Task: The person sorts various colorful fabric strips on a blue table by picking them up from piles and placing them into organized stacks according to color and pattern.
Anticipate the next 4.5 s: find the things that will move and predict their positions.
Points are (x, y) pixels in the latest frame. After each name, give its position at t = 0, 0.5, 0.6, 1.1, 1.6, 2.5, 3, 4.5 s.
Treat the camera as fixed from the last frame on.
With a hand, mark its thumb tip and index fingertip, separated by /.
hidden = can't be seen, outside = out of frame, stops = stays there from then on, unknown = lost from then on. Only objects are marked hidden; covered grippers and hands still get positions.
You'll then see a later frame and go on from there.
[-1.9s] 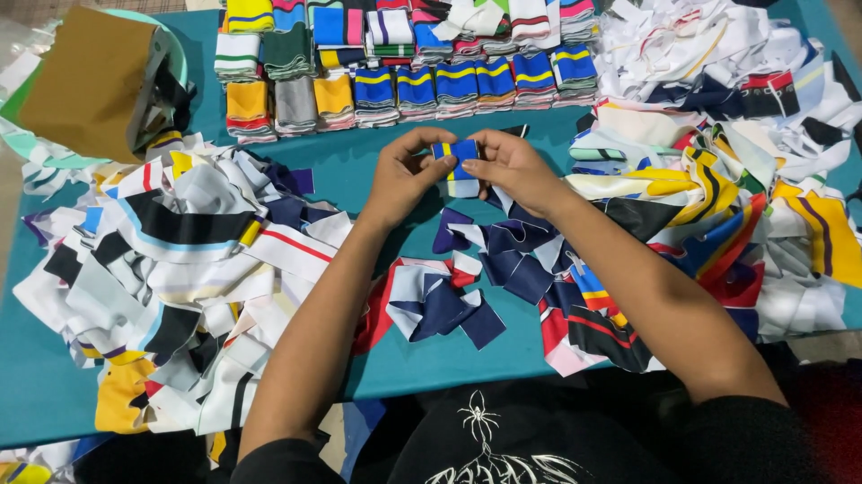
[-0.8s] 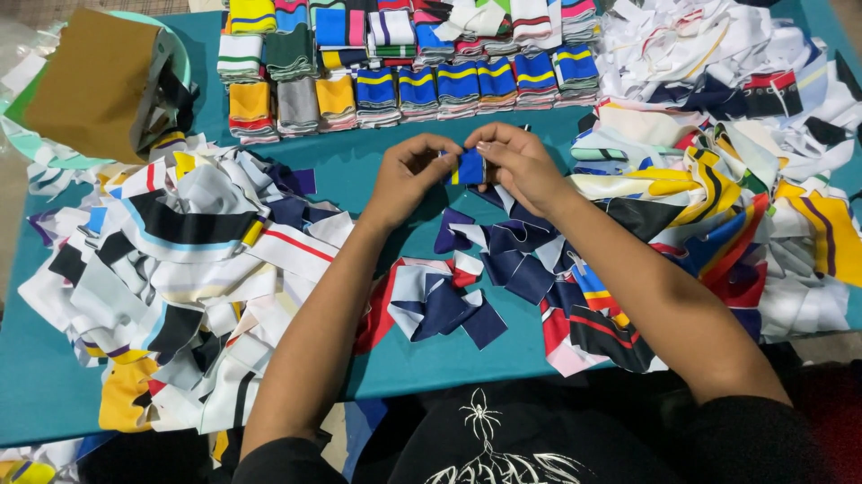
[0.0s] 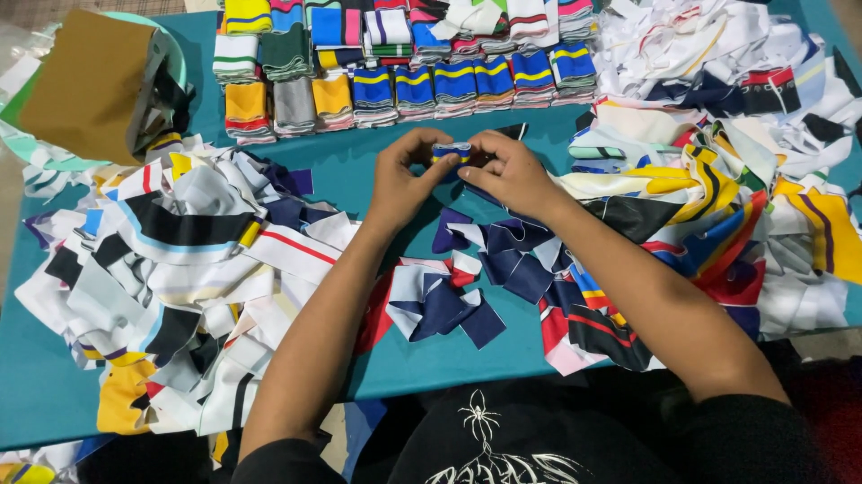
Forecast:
blue fabric strip with yellow stripe: (453, 152) (455, 150) (455, 150) (449, 146) (334, 80) (340, 94) stops
left hand: (459, 158)/(451, 137) (460, 157)/(454, 140) (458, 158)/(455, 141) (454, 153)/(452, 144) (340, 73)/(334, 73) (327, 75)/(314, 64) (334, 118)/(340, 91) (489, 234)/(468, 227)
right hand: (461, 170)/(458, 159) (466, 157)/(461, 150) (466, 157)/(461, 151) (467, 157)/(461, 142) (465, 160)/(461, 151) (466, 165)/(460, 158) (465, 166)/(461, 160) (473, 154)/(467, 154)

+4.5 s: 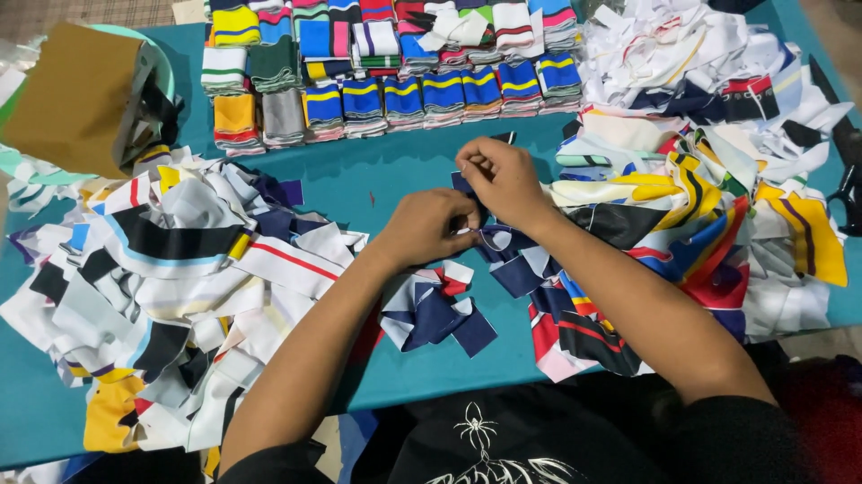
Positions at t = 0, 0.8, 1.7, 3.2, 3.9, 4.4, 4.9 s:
mint green fabric strip with black stripe: (583, 160) (465, 197) (372, 188) (427, 109) (420, 147) (442, 164) (465, 156)
left hand: (480, 239)/(459, 232) (493, 217)/(490, 182) (321, 110)/(314, 120) (308, 146)/(328, 132) (334, 124)/(337, 100) (458, 206)/(458, 140) (452, 216)/(436, 213)
right hand: (462, 159)/(456, 159) (464, 192)/(461, 190) (454, 213)/(452, 198) (563, 99)/(572, 86) (513, 125)/(507, 119) (451, 178)/(445, 174) (500, 124)/(503, 133)

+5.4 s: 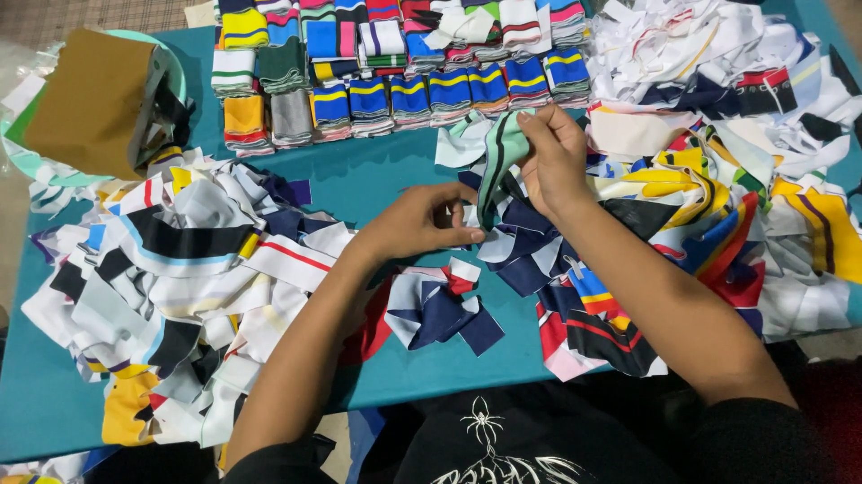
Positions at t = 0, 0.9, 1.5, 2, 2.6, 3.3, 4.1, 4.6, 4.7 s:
mint green fabric strip with black stripe: (496, 151) (464, 168) (443, 193) (434, 167) (434, 238) (483, 172) (443, 191) (463, 205) (465, 189)
left hand: (481, 238)/(480, 206) (438, 180)/(467, 195) (442, 199)/(440, 207) (444, 177)/(429, 150) (447, 177)/(464, 168) (456, 193)/(430, 196) (417, 241)/(447, 223) (472, 228)/(473, 181) (457, 225)/(450, 196)
right hand: (521, 114)/(531, 131) (466, 173)/(457, 173) (522, 105)/(517, 113) (485, 140)/(481, 147) (439, 233)/(434, 226) (527, 124)/(518, 127) (491, 140)/(489, 137) (484, 168)/(489, 136) (493, 148)/(501, 116)

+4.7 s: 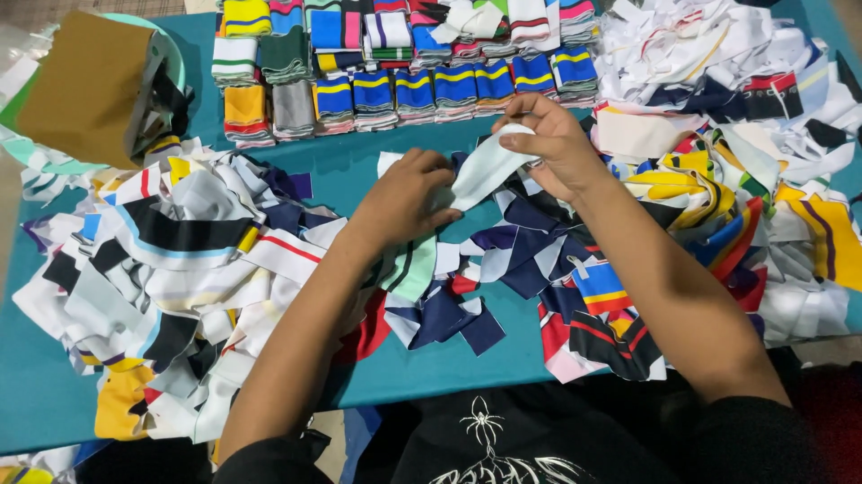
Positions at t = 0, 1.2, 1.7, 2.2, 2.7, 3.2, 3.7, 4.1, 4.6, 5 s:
mint green fabric strip with black stripe: (467, 186) (438, 212) (441, 212) (442, 211) (441, 216) (442, 217) (442, 217) (442, 217) (446, 214) (450, 211)
left hand: (458, 221)/(452, 192) (444, 158)/(447, 145) (436, 170)/(453, 138) (445, 150)/(446, 142) (449, 154)/(454, 152) (452, 158)/(454, 152) (451, 157)/(455, 152) (448, 153)/(455, 149) (449, 158)/(452, 152) (445, 160)/(451, 147)
right hand: (497, 145)/(506, 113) (457, 185)/(458, 145) (477, 152)/(473, 147) (469, 148)/(468, 145) (464, 157)/(459, 159) (465, 164)/(458, 165) (468, 156)/(459, 165) (466, 159)/(455, 161) (464, 167)/(459, 168) (466, 160)/(460, 157)

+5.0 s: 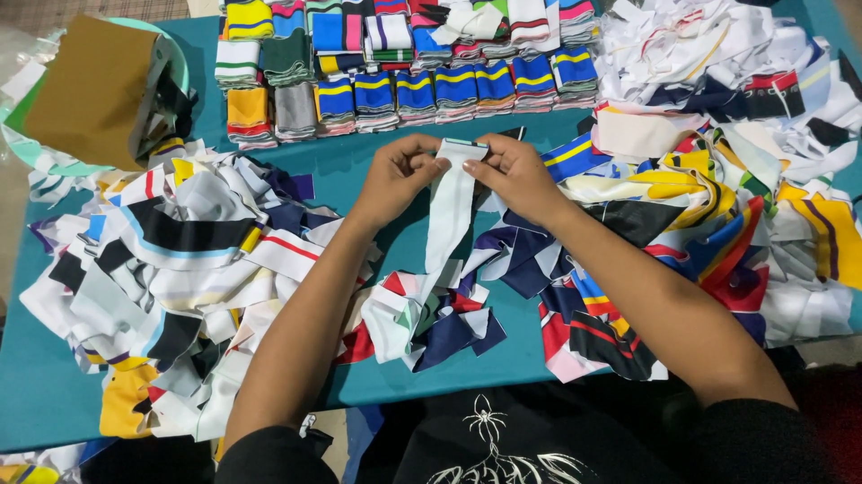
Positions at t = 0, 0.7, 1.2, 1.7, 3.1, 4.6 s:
mint green fabric strip with black stripe: (450, 212) (445, 214) (450, 210) (446, 203) (453, 199) (448, 193)
left hand: (445, 162)/(451, 149) (425, 156)/(442, 157) (451, 167)/(449, 149) (449, 157)/(440, 123) (453, 161)/(453, 162) (449, 163)/(442, 134)
right hand: (465, 162)/(460, 159) (471, 166)/(454, 162) (474, 138)/(459, 141) (452, 159)/(448, 147) (467, 152)/(462, 160) (464, 156)/(459, 152)

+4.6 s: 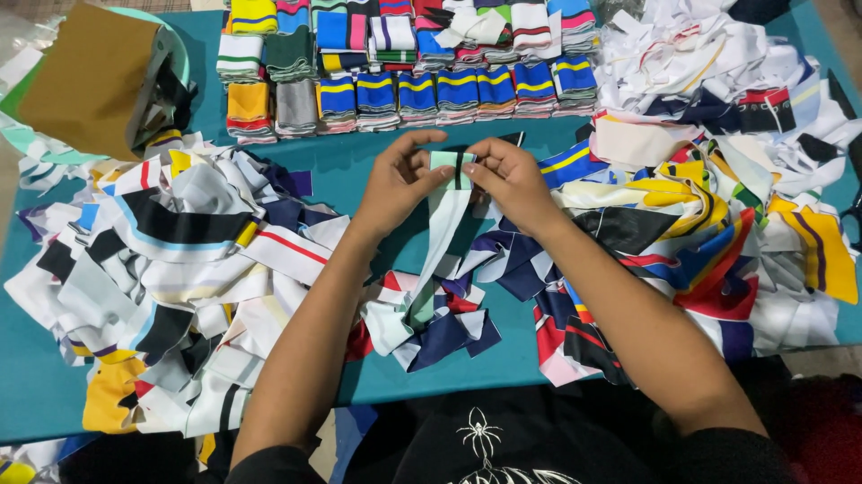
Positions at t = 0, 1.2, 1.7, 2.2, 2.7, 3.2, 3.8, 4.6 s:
mint green fabric strip with black stripe: (448, 199) (450, 188) (446, 196) (449, 193) (497, 167) (473, 199) (461, 224) (469, 198)
left hand: (451, 169)/(445, 141) (449, 161)/(449, 159) (425, 156)/(444, 156) (453, 167)/(445, 131) (465, 224)/(478, 207) (433, 145)/(446, 153) (448, 162)/(452, 167) (460, 171)/(462, 163)
right hand: (465, 163)/(461, 160) (466, 162)/(460, 159) (473, 166)/(464, 159) (468, 164)/(462, 161) (590, 89)/(593, 88) (480, 153)/(478, 150) (458, 166)/(454, 158) (464, 165)/(456, 154)

